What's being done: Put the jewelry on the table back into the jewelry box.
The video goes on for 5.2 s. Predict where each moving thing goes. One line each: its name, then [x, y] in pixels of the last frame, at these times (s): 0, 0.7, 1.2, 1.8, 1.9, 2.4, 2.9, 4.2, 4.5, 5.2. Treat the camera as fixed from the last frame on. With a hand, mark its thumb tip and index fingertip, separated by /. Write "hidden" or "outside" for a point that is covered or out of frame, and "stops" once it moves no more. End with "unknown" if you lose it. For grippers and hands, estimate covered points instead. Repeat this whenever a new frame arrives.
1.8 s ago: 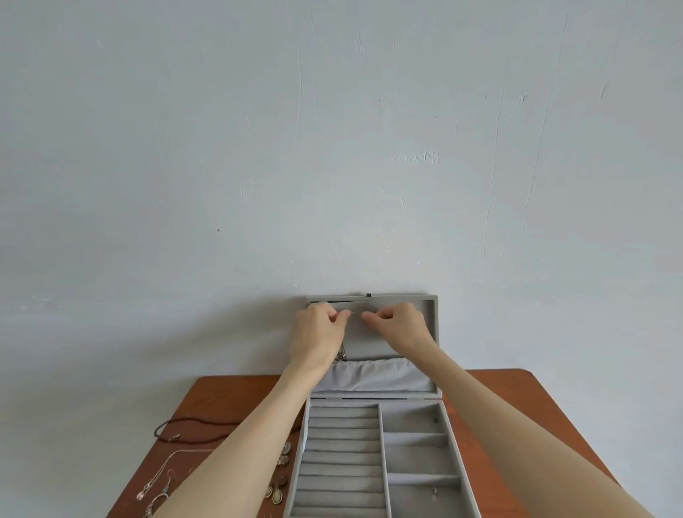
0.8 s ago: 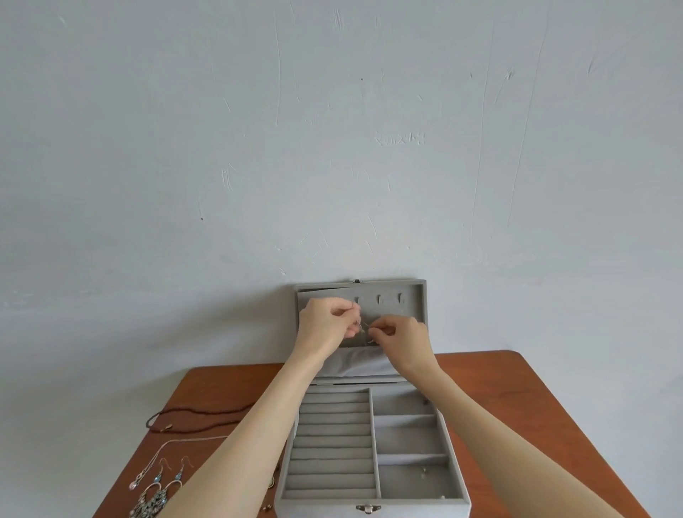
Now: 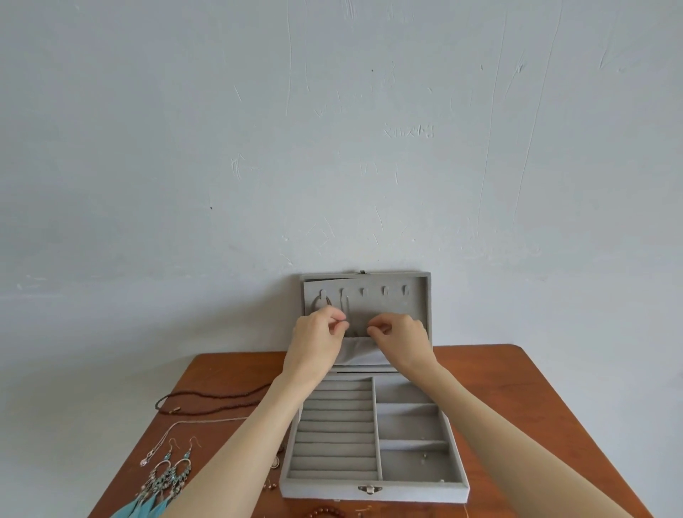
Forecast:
dark red beaded necklace: [208, 402] [208, 402] [211, 404] [189, 327] [209, 330] [299, 472] [295, 517] [349, 455] [375, 376] [372, 317]
left hand: [343, 317]/[344, 311] [225, 384]/[235, 373] [230, 397]/[228, 396] [191, 308]/[190, 314] [184, 311]/[187, 317] [263, 386]/[269, 388] [303, 412]/[309, 403] [337, 387]/[350, 405] [359, 337]/[364, 346] [356, 281]/[350, 306]
right hand: [373, 325]/[367, 324] [265, 373]/[261, 364] [257, 396]/[267, 387] [284, 262]/[291, 266] [314, 262]/[324, 266] [370, 352]/[358, 352] [329, 414]/[318, 397] [362, 362]/[351, 367] [375, 339]/[378, 352] [376, 282]/[382, 300]

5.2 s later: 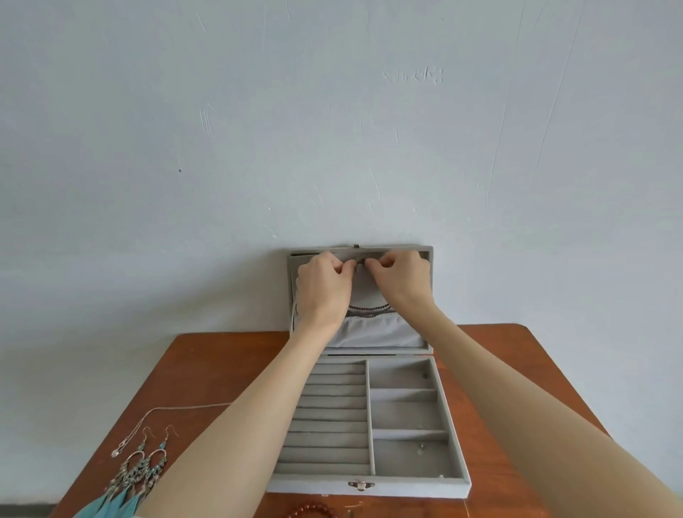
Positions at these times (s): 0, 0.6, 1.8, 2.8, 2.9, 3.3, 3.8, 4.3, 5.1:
white pearl earring: [219, 427] [219, 427] [219, 427] [219, 427] [219, 427] [219, 427] hidden hidden [319, 363]
white pearl earring: [230, 423] [230, 423] [230, 423] [230, 423] [230, 423] [230, 423] [224, 424] [268, 400] [333, 364]
left hand: [349, 255]/[342, 283] [359, 302]/[356, 313] [351, 312]/[350, 313] [204, 396]/[221, 382] [195, 400]/[213, 387] [205, 397]/[213, 390] [229, 427]/[224, 415] [205, 414]/[217, 402] [317, 376]/[321, 366]
right hand: [371, 256]/[378, 277] [375, 299]/[378, 302] [380, 307]/[379, 311] [263, 386]/[263, 371] [256, 383]/[256, 374] [231, 392]/[234, 391] [223, 416]/[229, 398] [215, 415]/[222, 404] [337, 363]/[330, 355]

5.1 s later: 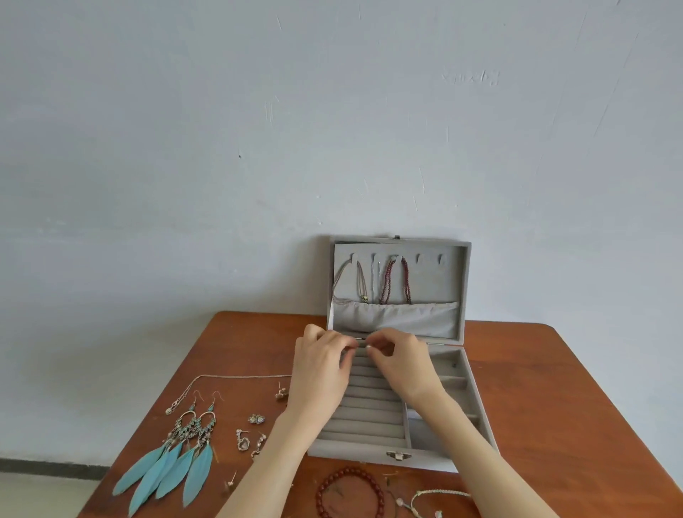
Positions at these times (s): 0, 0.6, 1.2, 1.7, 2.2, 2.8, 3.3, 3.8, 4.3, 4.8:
white pearl earring: [355, 346] [350, 355] hidden hidden hidden hidden hidden hidden hidden [344, 355]
white pearl earring: [368, 347] [360, 355] hidden hidden hidden hidden hidden hidden hidden [356, 356]
gold and pearl earring: [282, 394] [282, 394] [282, 394] [286, 392] [328, 373] [374, 353] [371, 358] [379, 357] stops
gold and pearl earring: [301, 390] [301, 390] [301, 390] [298, 388] [340, 349] [394, 354] [391, 355] stops
left hand: [352, 358]/[357, 348] [350, 360]/[352, 355] [281, 347]/[291, 340] [287, 390]/[289, 377] [293, 359]/[304, 353] [374, 339]/[378, 339] [361, 345]/[379, 345] [379, 340]/[382, 336] [373, 332]/[377, 321] [250, 399]/[256, 399]
right hand: [372, 347]/[365, 339] [361, 351]/[354, 347] [322, 355]/[314, 334] [293, 375]/[291, 366] [341, 346]/[335, 346] [396, 346]/[389, 344] [394, 346]/[387, 344] [390, 347]/[385, 345] [383, 332]/[377, 324] [265, 400]/[259, 392]

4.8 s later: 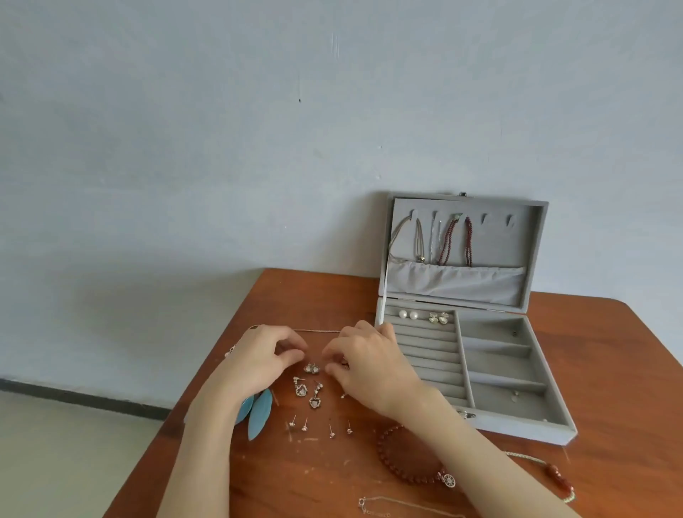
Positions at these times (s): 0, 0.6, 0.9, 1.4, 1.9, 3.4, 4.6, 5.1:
small silver stud earring: [308, 368] [312, 363] [349, 348] [407, 323] [405, 322] hidden hidden hidden
small silver stud earring: [315, 370] [318, 364] [377, 335] [415, 321] [412, 321] hidden hidden [419, 327]
gold teardrop earring: [344, 366] [344, 366] [344, 366] [344, 366] [344, 366] [344, 366] [345, 354] [406, 366]
gold teardrop earring: [355, 371] [355, 371] [355, 371] [355, 371] [355, 371] [355, 371] [378, 355] [452, 358]
left hand: [306, 349]/[313, 350] [314, 365]/[314, 361] [323, 349]/[327, 353] [404, 310]/[415, 309] [397, 308]/[409, 304] [348, 329]/[357, 318] [344, 343]/[350, 343] [409, 338]/[423, 338]
right hand: [323, 350]/[316, 343] [317, 349]/[315, 350] [374, 329]/[372, 335] [418, 313]/[411, 315] [412, 311]/[411, 310] [386, 336]/[380, 325] [384, 343]/[379, 348] [456, 344]/[455, 346]

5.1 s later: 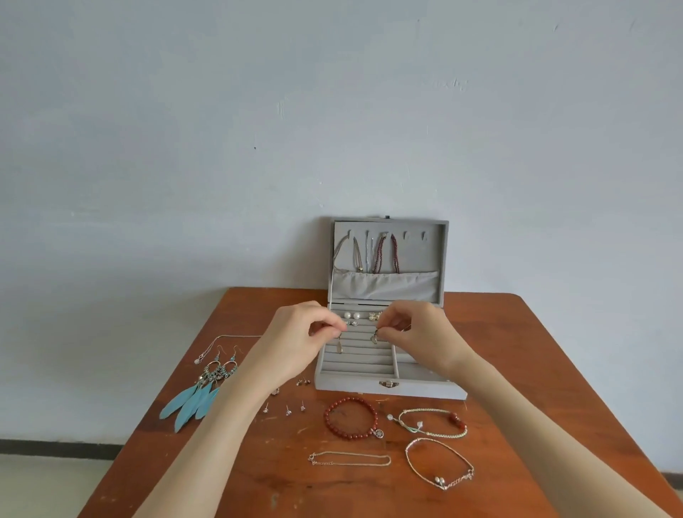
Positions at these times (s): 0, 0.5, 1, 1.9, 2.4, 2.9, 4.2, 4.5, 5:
gold teardrop earring: [339, 346] [354, 359] [370, 332] [370, 331] hidden hidden [371, 326] stops
gold teardrop earring: [375, 339] [380, 358] [379, 333] [378, 332] [376, 329] hidden [378, 326] stops
silver heart dangle earring: [274, 389] [274, 389] [274, 389] [274, 389] [274, 389] hidden hidden [307, 361] [348, 355]
left hand: [341, 325]/[351, 325] [365, 345]/[368, 345] [369, 315]/[375, 316] [367, 313]/[370, 313] [374, 323]/[374, 312] [336, 337]/[343, 311] [260, 372]/[268, 364] [267, 377]/[279, 362] [274, 377]/[292, 358]
right hand: [378, 328]/[376, 329] [381, 347]/[376, 347] [383, 319]/[378, 324] [378, 319]/[376, 322] [379, 320]/[376, 316] [346, 340]/[343, 323] [286, 356]/[284, 359] [314, 349]/[312, 354] [355, 344]/[354, 348]

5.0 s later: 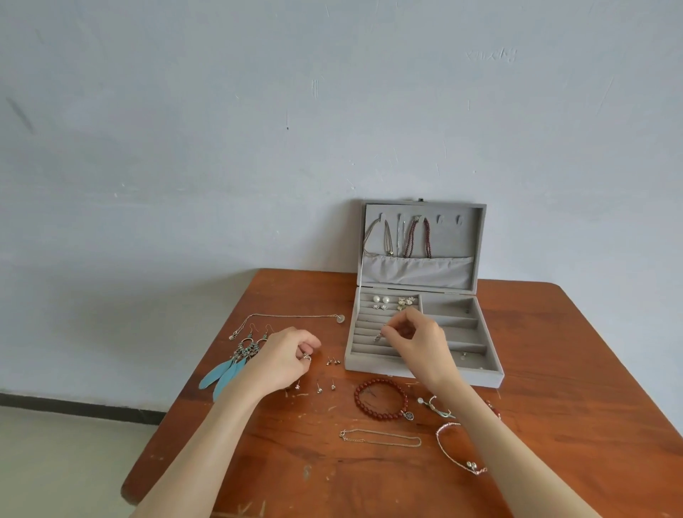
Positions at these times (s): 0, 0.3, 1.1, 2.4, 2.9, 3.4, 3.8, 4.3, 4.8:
silver heart dangle earring: [305, 357] [317, 352] [352, 337] [358, 332] [368, 331] [377, 330] [377, 334] [368, 329] [379, 328]
left hand: [305, 356]/[322, 338] [313, 349]/[325, 334] [350, 335]/[360, 327] [355, 326]/[362, 325] [373, 343]/[369, 347] [376, 324]/[380, 328] [373, 330]/[375, 336] [363, 326]/[370, 328] [376, 322]/[379, 331]
right hand: [386, 327]/[385, 331] [386, 331]/[384, 333] [384, 328]/[383, 326] [387, 325]/[381, 323] [389, 328]/[381, 327] [376, 338]/[372, 331] [382, 329]/[379, 336] [383, 324]/[387, 336] [385, 323]/[382, 332]

